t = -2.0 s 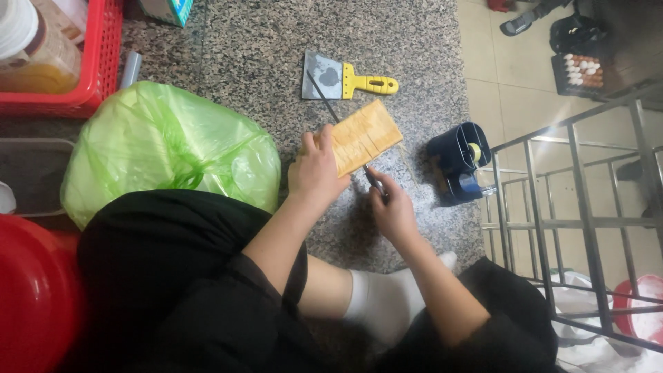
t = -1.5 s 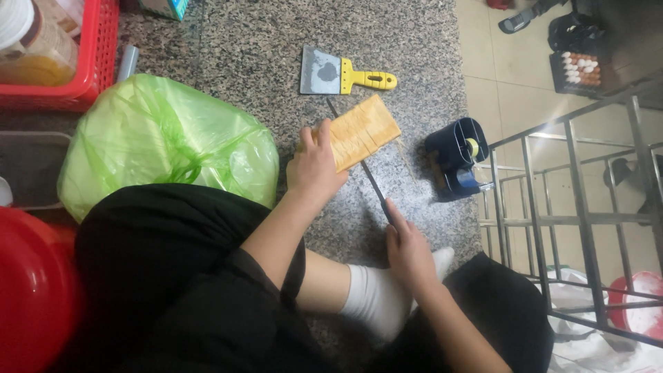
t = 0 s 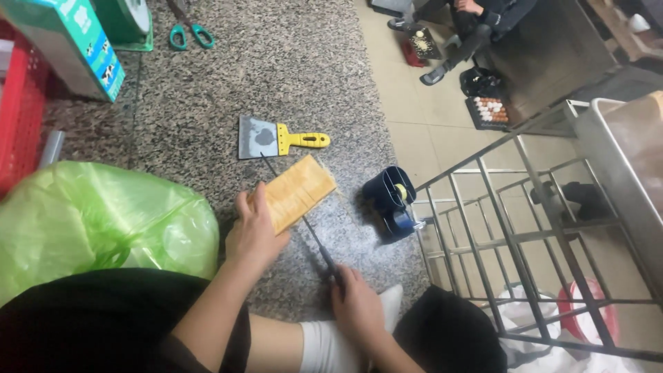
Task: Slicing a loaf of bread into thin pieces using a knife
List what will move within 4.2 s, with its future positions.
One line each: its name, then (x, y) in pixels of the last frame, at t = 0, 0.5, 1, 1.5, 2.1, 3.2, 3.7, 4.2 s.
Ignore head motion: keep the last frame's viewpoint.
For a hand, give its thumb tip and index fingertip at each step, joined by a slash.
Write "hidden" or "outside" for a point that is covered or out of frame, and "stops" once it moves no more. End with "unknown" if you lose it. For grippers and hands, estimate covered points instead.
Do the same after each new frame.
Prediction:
long knife with dark handle: (306, 221) (305, 221) (306, 215) (305, 217) (298, 209) (294, 198) (293, 195) (295, 191)
right hand: (336, 288)/(337, 269) (334, 284)/(336, 275) (337, 281)/(338, 270) (336, 280)/(339, 265) (328, 269)/(328, 250) (333, 264)/(322, 235) (333, 267)/(323, 236) (333, 261)/(328, 232)

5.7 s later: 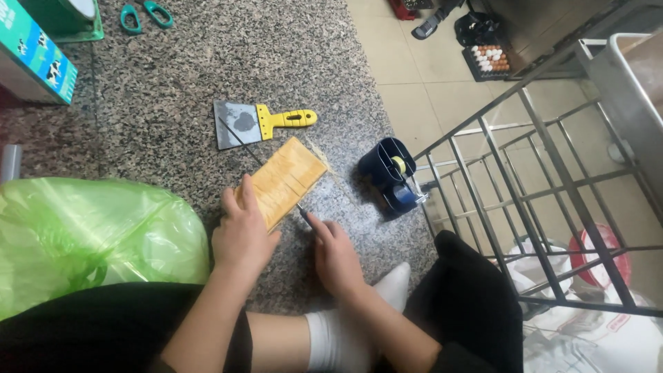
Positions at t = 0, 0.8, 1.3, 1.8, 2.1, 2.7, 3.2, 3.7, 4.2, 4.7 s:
long knife with dark handle: (278, 183) (297, 207) (297, 207) (301, 205) (305, 204) (306, 202) (309, 204) stops
golden rectangular loaf of bread: (281, 183) (282, 186) (281, 185) (285, 187) (284, 185) (291, 183) stops
right hand: (321, 241)/(307, 213) (341, 263)/(325, 235) (341, 271)/(329, 240) (344, 269)/(341, 241) (347, 263)/(341, 242) (348, 259)/(341, 239) (349, 258)/(343, 241) (348, 258)/(346, 240) stops

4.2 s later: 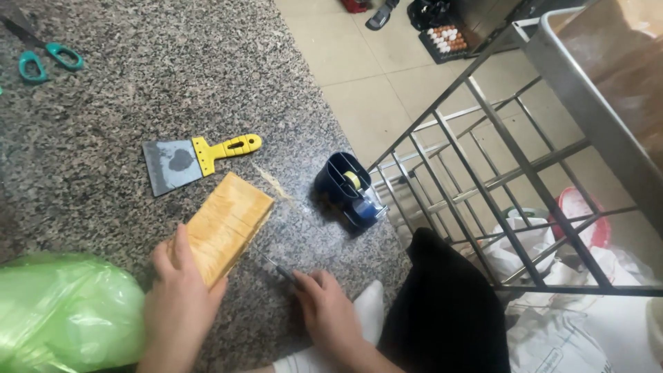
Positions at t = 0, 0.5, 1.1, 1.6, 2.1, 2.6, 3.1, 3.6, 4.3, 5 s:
long knife with dark handle: (248, 246) (248, 244) (245, 249) (238, 245) (227, 234) (257, 256) (262, 258) (255, 250) (225, 240) (263, 263)
filled green plastic bag: (54, 318) (54, 318) (54, 318) (54, 318) (54, 318) (54, 318) (43, 338) (50, 342) outside outside
left hand: (220, 280)/(176, 225) (220, 280)/(176, 227) (218, 282)/(174, 229) (219, 283)/(177, 231) (222, 286)/(180, 232) (157, 255)/(86, 215) (119, 285)/(73, 259) (148, 305)/(87, 292) (241, 271)/(186, 219) (232, 264)/(191, 212)
right hand: (300, 297)/(295, 276) (300, 298)/(295, 275) (297, 302)/(294, 277) (297, 302)/(286, 275) (280, 284)/(268, 263) (312, 321)/(299, 288) (315, 320)/(304, 290) (313, 312)/(302, 285) (292, 294)/(276, 271) (318, 330)/(305, 304)

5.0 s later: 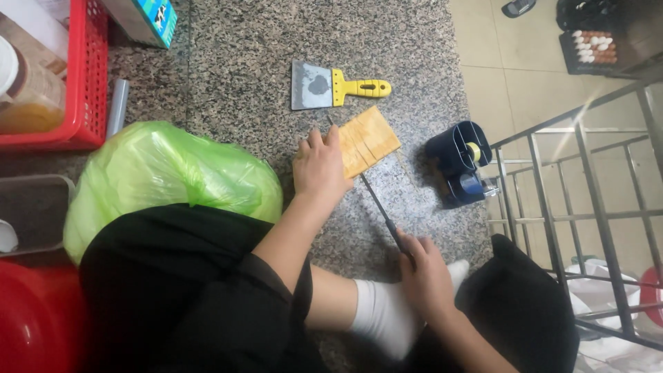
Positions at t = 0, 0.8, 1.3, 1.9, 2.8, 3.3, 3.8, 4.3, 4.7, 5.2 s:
long knife with dark handle: (371, 191) (369, 190) (350, 157) (342, 147) (348, 155) (366, 180) (359, 179) (360, 189) (355, 170) (363, 176)
left hand: (345, 183)/(330, 127) (346, 183)/(329, 129) (347, 183)/(328, 130) (347, 182)/(329, 130) (347, 180)/(329, 129) (345, 177)/(330, 127) (359, 180)/(338, 118) (361, 179)/(340, 116) (354, 183)/(334, 119) (354, 188)/(328, 135)
right hand: (403, 260)/(398, 236) (398, 257)/(397, 240) (380, 224)/(377, 205) (373, 211)/(372, 192) (381, 216)/(374, 194) (393, 243)/(388, 219) (389, 244)/(382, 220) (392, 257)/(384, 228) (386, 233)/(384, 208) (393, 241)/(389, 223)

